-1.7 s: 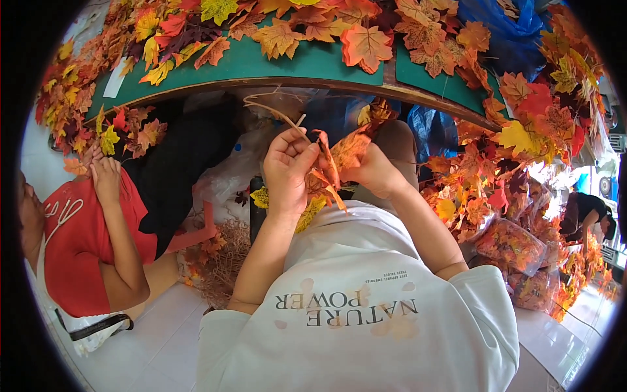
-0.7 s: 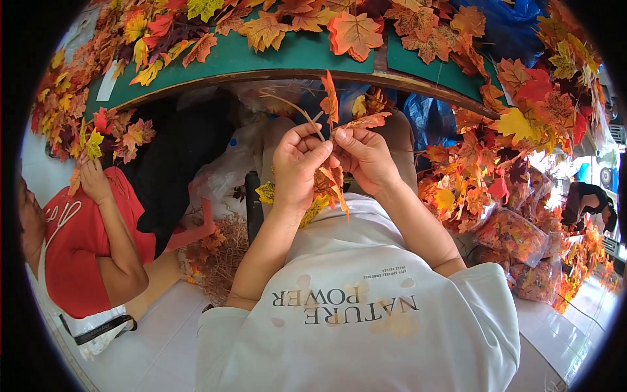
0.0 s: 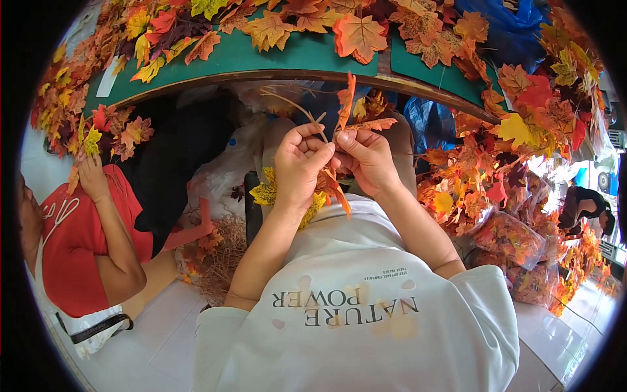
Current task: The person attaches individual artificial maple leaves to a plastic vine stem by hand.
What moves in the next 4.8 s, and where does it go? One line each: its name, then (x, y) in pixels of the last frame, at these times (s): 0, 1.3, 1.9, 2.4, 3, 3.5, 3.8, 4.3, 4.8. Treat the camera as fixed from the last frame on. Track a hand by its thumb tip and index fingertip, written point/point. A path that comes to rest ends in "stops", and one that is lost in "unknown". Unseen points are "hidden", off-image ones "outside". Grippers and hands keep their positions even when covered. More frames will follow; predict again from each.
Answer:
plastic vine stem with maple leaves: (316, 173) (320, 172) (326, 168) (320, 167) (304, 174) (286, 181) (301, 181) stops
red-orange veined maple leaf sprig: (356, 115) (360, 132) (371, 134) (353, 123) (332, 155) hidden hidden hidden hidden
left hand: (332, 144)/(323, 129) (330, 150)/(327, 135) (339, 151)/(337, 135) (322, 132)/(328, 127) (298, 146)/(302, 145) (285, 152)/(290, 156) stops
right hand: (345, 133)/(337, 137) (340, 148)/(340, 143) (346, 147)/(348, 142) (340, 149)/(332, 150) outside (289, 153)/(290, 151) (228, 101)/(228, 100) (179, 46)/(166, 43) (177, 47)/(176, 46)

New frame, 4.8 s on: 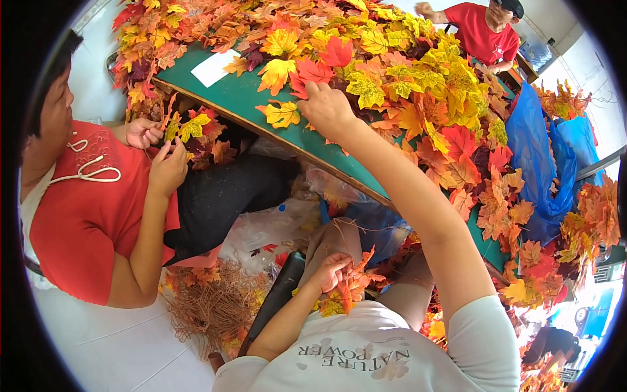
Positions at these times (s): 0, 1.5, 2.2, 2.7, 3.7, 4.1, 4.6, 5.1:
plastic vine stem with maple leaves: (350, 281) (389, 317) (379, 314) (380, 299) (400, 280) (377, 277) (377, 292) (376, 300)
yellow maple leaf sprig with orange tips: (289, 115) (412, 254) (404, 264) (406, 271) (374, 279) (362, 281) (363, 298) (357, 306)
brown-orange maple leaf sprig: (510, 241) (510, 241) (510, 241) (510, 241) (510, 241) (510, 241) (508, 241) (499, 255)
left hand: (347, 258)/(350, 260) (408, 278)/(406, 261) (399, 276)/(401, 266) (395, 260)/(398, 256) (409, 266)/(413, 262) (376, 246)/(379, 243) (384, 262)/(385, 258) (384, 276)/(385, 274)
right hand: (314, 112)/(313, 109) (419, 272)/(417, 267) (409, 276)/(405, 273) (406, 281)/(406, 271) (390, 285)/(393, 276) (506, 262)/(517, 251) (517, 218)/(518, 215) (525, 127)/(523, 122)

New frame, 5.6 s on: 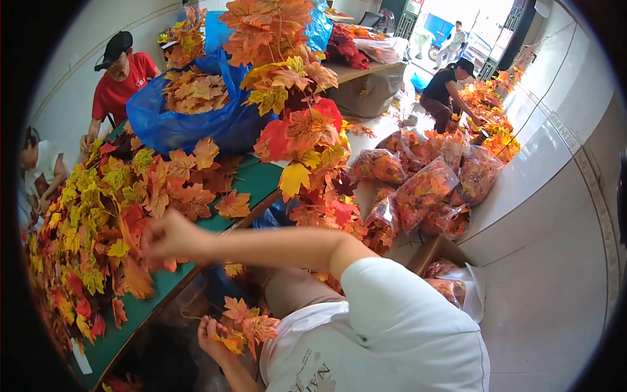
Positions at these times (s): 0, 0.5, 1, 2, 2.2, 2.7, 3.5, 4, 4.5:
plastic vine stem with maple leaves: (240, 327) (249, 322) (250, 327) (250, 325) (250, 324) (252, 324) (244, 319) (240, 329) (219, 349)
yellow maple leaf sprig with orange tips: (231, 343) (245, 334) (247, 338) (247, 336) (246, 334) (248, 335) (251, 334) (240, 348) (204, 372)
tan-orange maple leaf sprig: (137, 269) (199, 278) (202, 282) (204, 283) (217, 280) (214, 282) (216, 293) (213, 305) (204, 323)
left hand: (210, 319)/(206, 315) (213, 303)/(209, 299) (216, 301)/(212, 297) (218, 302)/(214, 297) (214, 301)/(209, 295) (221, 300)/(217, 297) (219, 306)/(215, 303) (216, 319)/(207, 310) (201, 345)/(178, 322)
right hand: (148, 254)/(152, 256) (213, 284)/(212, 283) (217, 285)/(216, 284) (221, 293)/(219, 290) (228, 298)/(226, 295) (227, 295)/(223, 294) (217, 299)/(202, 286) (206, 291)/(200, 284) (203, 285)/(192, 287)

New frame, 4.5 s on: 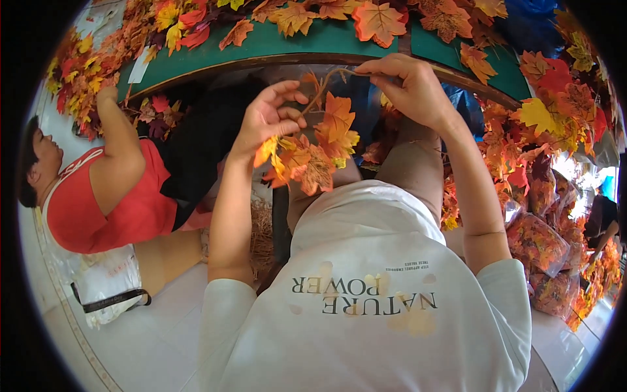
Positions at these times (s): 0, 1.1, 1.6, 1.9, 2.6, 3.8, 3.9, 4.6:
plastic vine stem with maple leaves: (313, 147) (378, 145) (371, 135) (348, 127) (326, 134) (357, 144) (360, 144) (355, 153)
yellow maple leaf sprig with orange tips: (268, 154) (389, 148) (385, 124) hidden hidden hidden hidden hidden
tan-orange maple leaf sprig: (331, 110) (415, 116) (412, 116) (397, 125) (380, 131) (365, 120) (364, 120) (372, 124)
left hand: (298, 125)/(298, 85) (318, 154)/(321, 139) (307, 144)/(312, 140) (279, 134)/(287, 136) (269, 142)/(269, 134) (334, 131)/(333, 130) (349, 137)/(343, 136) (362, 144)/(361, 153)
right hand: (379, 77)/(365, 68) (450, 118)/(445, 107) (446, 121)/(443, 112) (433, 121)/(428, 112) (414, 125)/(409, 118) (406, 120)/(401, 110) (404, 120)/(398, 110) (370, 141)/(368, 139)

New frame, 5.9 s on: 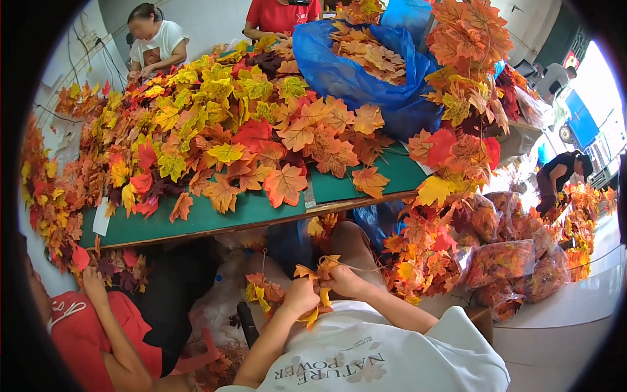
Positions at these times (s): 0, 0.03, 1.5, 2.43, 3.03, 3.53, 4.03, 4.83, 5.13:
plastic vine stem with maple leaves: (309, 287) (309, 288) hidden (308, 273) (337, 284) (339, 297) stops
peach-yellow maple leaf sprig: hidden hidden hidden (408, 56) (360, 235) (349, 242) (349, 244) stops
left hand: (316, 287)/(315, 283) (317, 287)/(316, 284) (339, 268)/(342, 267) (324, 252)/(326, 251) (345, 255)/(341, 249) (341, 260)/(338, 254) (341, 261)/(338, 254) (339, 260)/(337, 254) (335, 259)/(335, 255)
right hand: (322, 281)/(327, 279) (323, 283)/(328, 280) (364, 59)/(364, 53) (400, 47)/(401, 46) (358, 244)/(359, 234) (350, 251)/(347, 248) (351, 250)/(347, 251) (349, 256)/(351, 249) (346, 259)/(349, 252)

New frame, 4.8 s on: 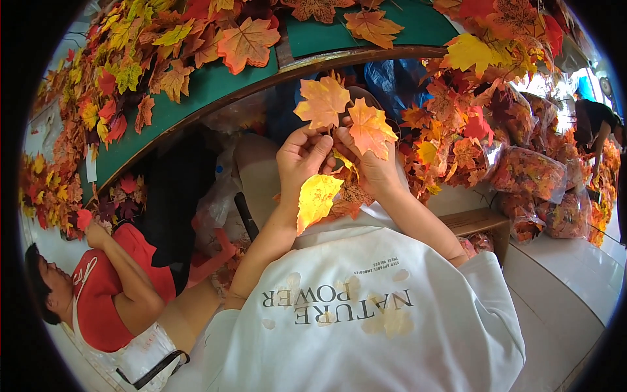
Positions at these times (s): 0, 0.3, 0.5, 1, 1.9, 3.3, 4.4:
plastic vine stem with maple leaves: (335, 189) (335, 187) (332, 186) (332, 192) (333, 192) (325, 181) (310, 155)
peach-yellow maple leaf sprig: (347, 116) (345, 119) (356, 123) (355, 126) (343, 138) hidden hidden
left hand: (328, 135)/(327, 128) (325, 135)/(325, 129) (325, 137)/(326, 129) (326, 143)/(327, 135) (327, 147)/(327, 141) (301, 175)/(307, 168) (278, 160)/(281, 150)
right hand: (343, 130)/(348, 120) (341, 134)/(346, 124) (340, 138)/(345, 126) (340, 142)/(340, 128) (335, 156)/(338, 147) (310, 165)/(306, 159) outside

